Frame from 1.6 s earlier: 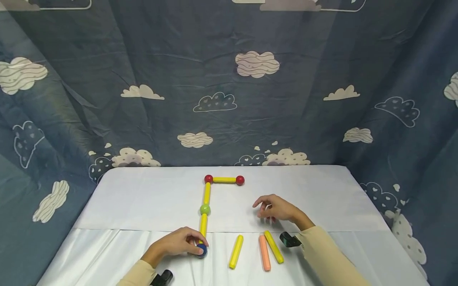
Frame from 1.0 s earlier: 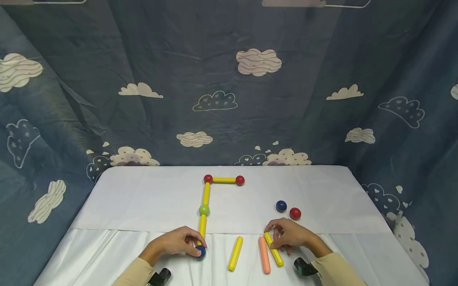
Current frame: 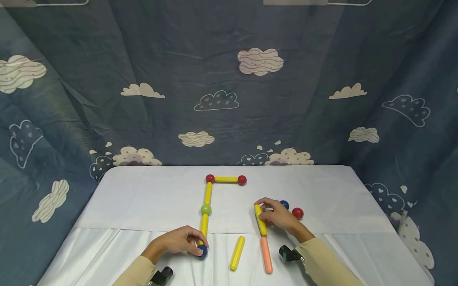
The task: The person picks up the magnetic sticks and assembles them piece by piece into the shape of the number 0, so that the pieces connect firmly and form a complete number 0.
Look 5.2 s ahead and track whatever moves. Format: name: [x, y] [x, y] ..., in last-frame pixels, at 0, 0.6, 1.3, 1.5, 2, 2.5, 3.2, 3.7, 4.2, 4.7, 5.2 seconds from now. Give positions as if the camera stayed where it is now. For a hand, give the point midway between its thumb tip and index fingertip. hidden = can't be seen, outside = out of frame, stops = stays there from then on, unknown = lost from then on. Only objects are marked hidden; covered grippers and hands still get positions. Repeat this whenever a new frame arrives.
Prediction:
yellow magnetic stick: [260, 220] [249, 204] [243, 196] stops
blue magnetic ball: [284, 205] [284, 205] [284, 205] [284, 205] [284, 205] [284, 205] [283, 206] [283, 206] [271, 209] [267, 206] [265, 207]
right hand: [262, 209] [254, 194] [250, 189] [250, 189] [253, 188] [275, 190] [287, 205] [286, 206] [275, 209] [269, 206] [255, 192]

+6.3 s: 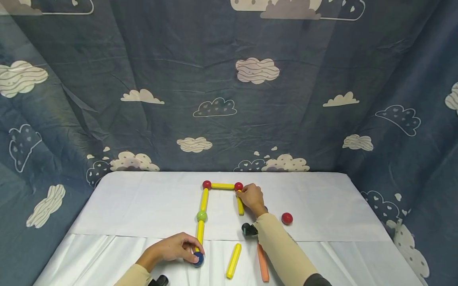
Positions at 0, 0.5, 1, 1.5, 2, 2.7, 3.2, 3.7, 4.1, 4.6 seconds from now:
yellow magnetic stick: [240, 203] [241, 204] [238, 207] [226, 230] [221, 255] [220, 258] stops
right hand: [245, 193] [246, 192] [240, 196] [223, 228] [220, 256] [218, 258] [217, 256] [230, 229] [260, 211] [260, 214]

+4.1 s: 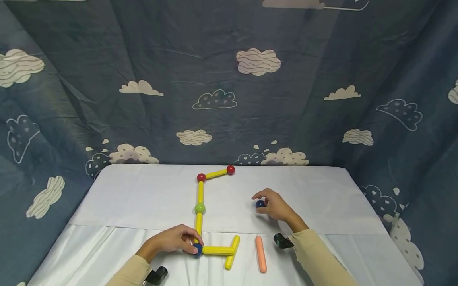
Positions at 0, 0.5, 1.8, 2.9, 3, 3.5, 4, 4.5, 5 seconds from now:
blue magnetic ball: [260, 205] [257, 207] [239, 242] [241, 251] stops
yellow magnetic stick: [233, 252] [233, 252] [239, 260] [242, 267] [242, 267] [242, 270] [244, 273] [241, 247] [239, 224]
right hand: [259, 204] [259, 208] [241, 244] [246, 252] [247, 257] [250, 269] [250, 270] [243, 242] [244, 218]

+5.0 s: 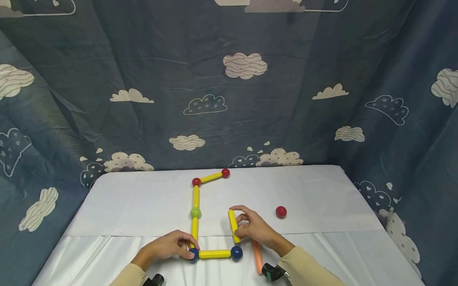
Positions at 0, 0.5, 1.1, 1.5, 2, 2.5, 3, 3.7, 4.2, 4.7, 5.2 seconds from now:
red magnetic ball: [281, 212] [281, 212] [281, 212] [281, 212] [281, 212] [281, 211] [262, 209] [234, 205] [232, 210] stops
right hand: [238, 220] [238, 222] [237, 224] [242, 221] [271, 208] [284, 212] [266, 208] [238, 204] [235, 208] stops

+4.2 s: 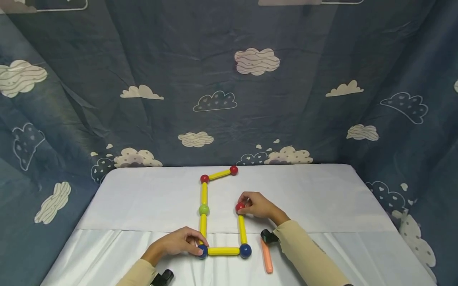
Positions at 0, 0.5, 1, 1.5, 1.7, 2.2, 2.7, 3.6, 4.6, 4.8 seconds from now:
salmon pink magnetic stick: [267, 255] [267, 255] [267, 255] [267, 255] [267, 255] [267, 252] [269, 233] [248, 197] [238, 193] [238, 193]
right hand: [244, 206] [245, 207] [248, 207] [260, 226] [263, 235] [265, 244] [271, 224] [253, 188] [242, 184] [242, 185]

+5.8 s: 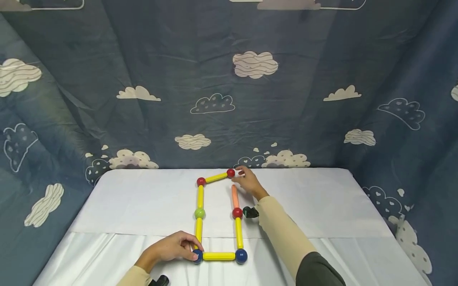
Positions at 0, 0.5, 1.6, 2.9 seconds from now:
red magnetic ball: [230, 173] [231, 173] [232, 181] [233, 183]

